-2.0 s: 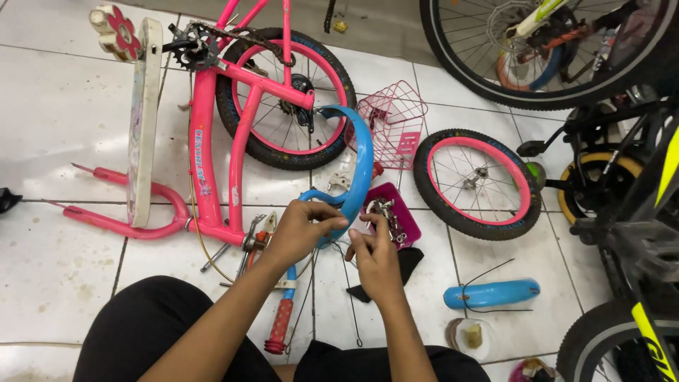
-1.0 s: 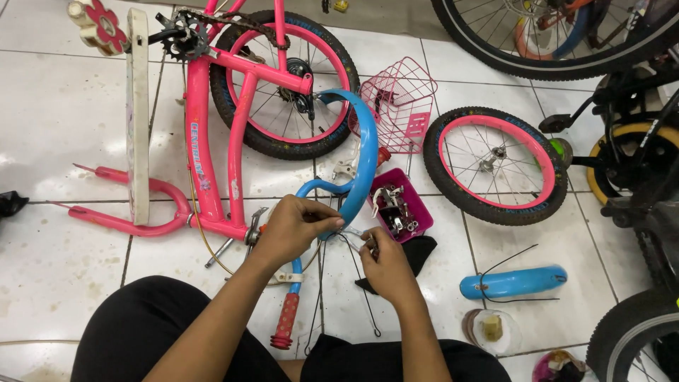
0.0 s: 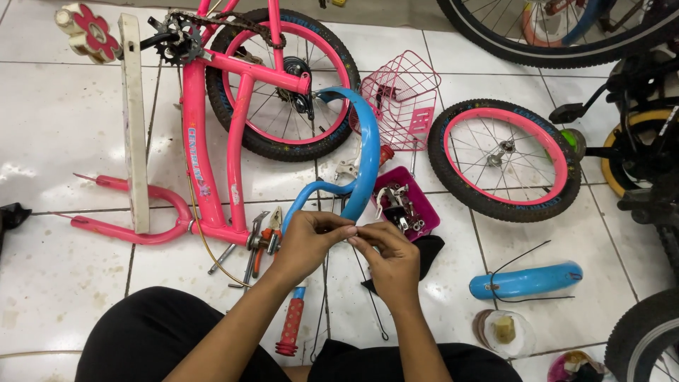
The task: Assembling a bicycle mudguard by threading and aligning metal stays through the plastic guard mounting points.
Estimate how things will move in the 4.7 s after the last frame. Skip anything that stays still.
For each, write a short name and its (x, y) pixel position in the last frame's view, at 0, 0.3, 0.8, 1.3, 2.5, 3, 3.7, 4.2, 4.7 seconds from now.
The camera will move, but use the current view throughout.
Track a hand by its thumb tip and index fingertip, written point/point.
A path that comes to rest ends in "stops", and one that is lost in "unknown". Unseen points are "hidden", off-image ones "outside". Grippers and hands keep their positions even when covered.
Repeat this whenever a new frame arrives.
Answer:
small metal bolt with nut: (355, 230) (359, 230) (365, 231) (363, 231) (384, 229) (371, 229) (369, 238) (376, 234) (375, 231)
left hand: (352, 233)/(352, 225) (351, 225)/(352, 212) (361, 233)/(360, 228) (360, 235)/(356, 225) (351, 229)/(352, 229) (363, 237)/(370, 229) (363, 235)/(368, 239) (331, 226)/(339, 212) (355, 226)/(361, 220)
right hand: (351, 239)/(355, 229) (359, 237)/(366, 231) (361, 237)/(370, 234) (356, 236)/(362, 236) (391, 229)/(389, 218) (378, 237)/(374, 226) (370, 244)/(377, 232) (380, 237)/(382, 223) (377, 240)/(380, 230)

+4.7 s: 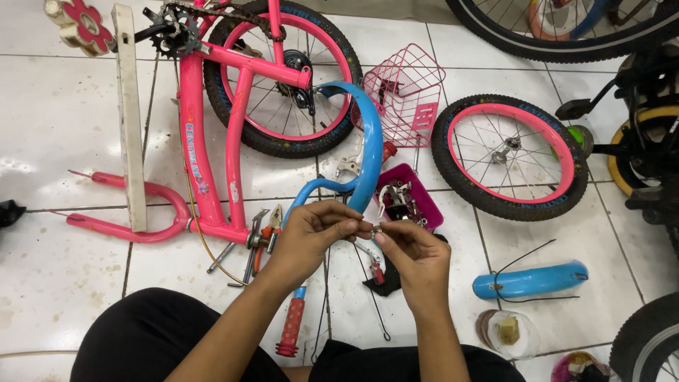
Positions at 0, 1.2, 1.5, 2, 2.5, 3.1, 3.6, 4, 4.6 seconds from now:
small metal bolt with nut: (376, 229) (364, 235) stops
left hand: (356, 224)/(361, 218) (358, 239)/(365, 228) (360, 240)/(365, 232) (355, 238)/(361, 232) (352, 233)/(359, 227) stops
right hand: (377, 238)/(381, 228) (365, 248)/(365, 237) (367, 243)/(367, 234) (366, 244)/(362, 234) (363, 240)/(362, 232) (362, 243)/(363, 229) (362, 236)/(357, 237) (363, 237)/(357, 236) (359, 241)/(363, 228)

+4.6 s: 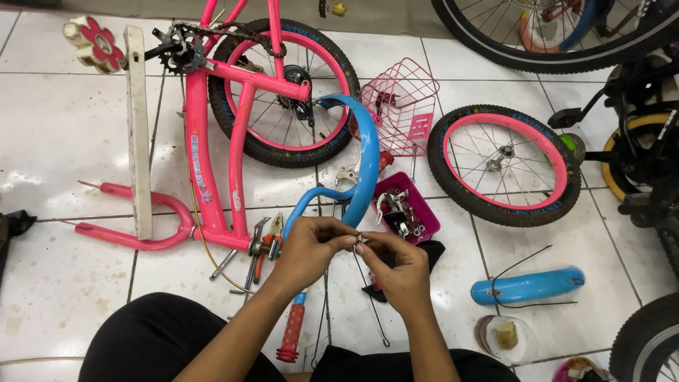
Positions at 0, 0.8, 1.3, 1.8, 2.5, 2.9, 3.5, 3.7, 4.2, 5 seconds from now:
blue mudguard with long wire stays: (369, 155) (369, 155) (369, 155) (369, 155) (369, 155) (369, 155) (369, 155) (369, 155) (369, 153) (379, 145)
red-handled screwdriver: (376, 281) (376, 281) (376, 281) (376, 281) (376, 281) (376, 281) (376, 281) (376, 281) (376, 281) (379, 263)
left hand: (352, 241)/(357, 235) (351, 241)/(355, 236) (350, 243)/(356, 237) (355, 248)/(362, 228) (354, 245)/(365, 238) (353, 241)/(366, 237) (354, 235)/(364, 236) (357, 239)/(362, 236) (343, 238)/(336, 216) (348, 226)/(350, 214)
right hand: (357, 250)/(360, 237) (358, 247)/(356, 237) (360, 250)/(360, 235) (369, 241)/(362, 237) (371, 243)/(362, 241) (372, 242)/(362, 241) (366, 240)/(363, 238) (363, 241)/(364, 237) (386, 249)/(383, 239) (376, 276)/(380, 268)

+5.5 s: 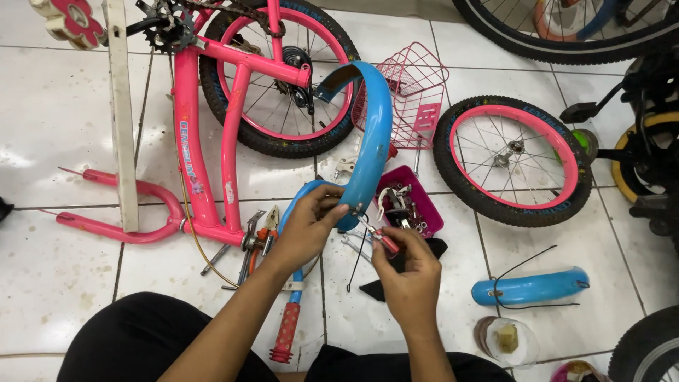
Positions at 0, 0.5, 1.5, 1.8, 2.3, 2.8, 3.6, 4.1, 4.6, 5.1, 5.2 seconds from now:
red-handled screwdriver: (384, 240) (376, 240) (373, 238) (371, 239) (370, 240) (378, 232) (383, 238) (367, 239) (359, 229) (364, 246) (362, 245)
left hand: (345, 210)/(347, 196) (349, 212)/(351, 200) (349, 220)/(355, 205) (348, 221)/(355, 206) (347, 222)/(353, 207) (349, 222)/(356, 208) (348, 220)/(354, 204) (349, 224)/(352, 208) stops
right hand: (374, 248)/(379, 234) (367, 246)/(376, 231) (360, 246)/(379, 226) (357, 248)/(369, 233) (365, 248)/(372, 232) (378, 238)/(385, 221) (375, 243)/(383, 229) (364, 248)/(369, 230) (358, 253)/(354, 237) (356, 248)/(368, 233) (357, 248)/(366, 232)

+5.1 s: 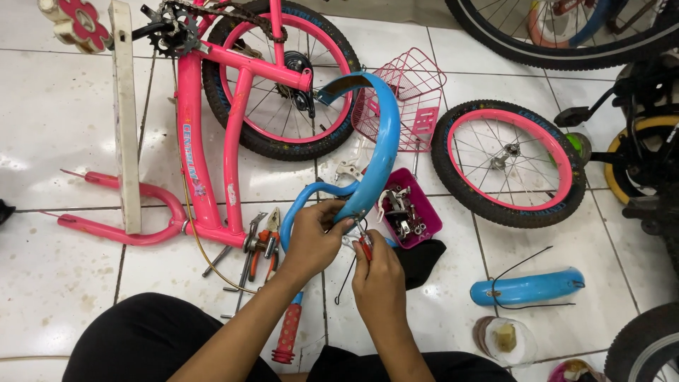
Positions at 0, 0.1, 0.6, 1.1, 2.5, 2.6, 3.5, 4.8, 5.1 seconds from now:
blue mudguard with long wire stays: (389, 137) (387, 135) (373, 133) (385, 136) (387, 130) (393, 134) (381, 133) (392, 135) (392, 135)
red-handled screwdriver: (365, 245) (363, 245) (356, 239) (361, 236) (368, 231) (370, 231) (353, 228) (360, 237) (355, 229)
left hand: (348, 224)/(349, 207) (347, 226)/(349, 208) (343, 228)/(351, 212) (348, 224)/(350, 212) (353, 218)/(355, 211) (357, 218)/(358, 209) (352, 214)/(351, 224) (360, 207)/(354, 209) (358, 207)/(353, 209)
right hand: (356, 248)/(368, 233) (357, 248)/(366, 232) (361, 253)/(363, 230) (351, 236)/(357, 247) (357, 231)/(364, 243) (360, 228)/(362, 244) (359, 244)/(364, 245) (352, 231)/(362, 248) (354, 237)/(368, 243)

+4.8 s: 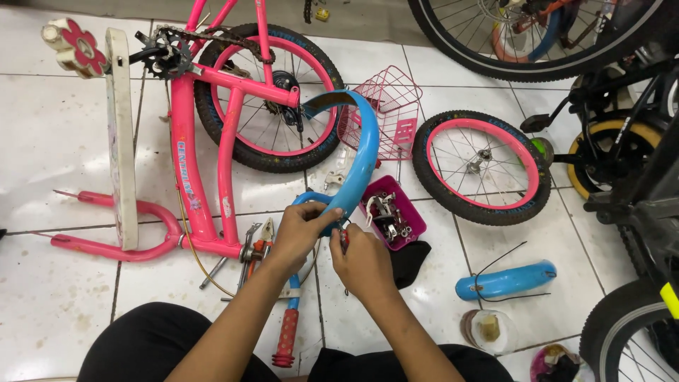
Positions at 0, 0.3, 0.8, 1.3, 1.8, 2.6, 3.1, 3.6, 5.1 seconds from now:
red-handled screwdriver: (344, 239) (339, 232) (345, 236) (346, 241) (353, 239) (357, 238) (342, 227) stops
right hand: (336, 233)/(346, 250) (338, 239)/(351, 244) (322, 238)/(343, 240) (338, 242)/(342, 240) (344, 232)/(337, 239) (346, 230)/(337, 238) (342, 234)/(346, 241) (346, 234)/(350, 229) (336, 228)/(337, 247)

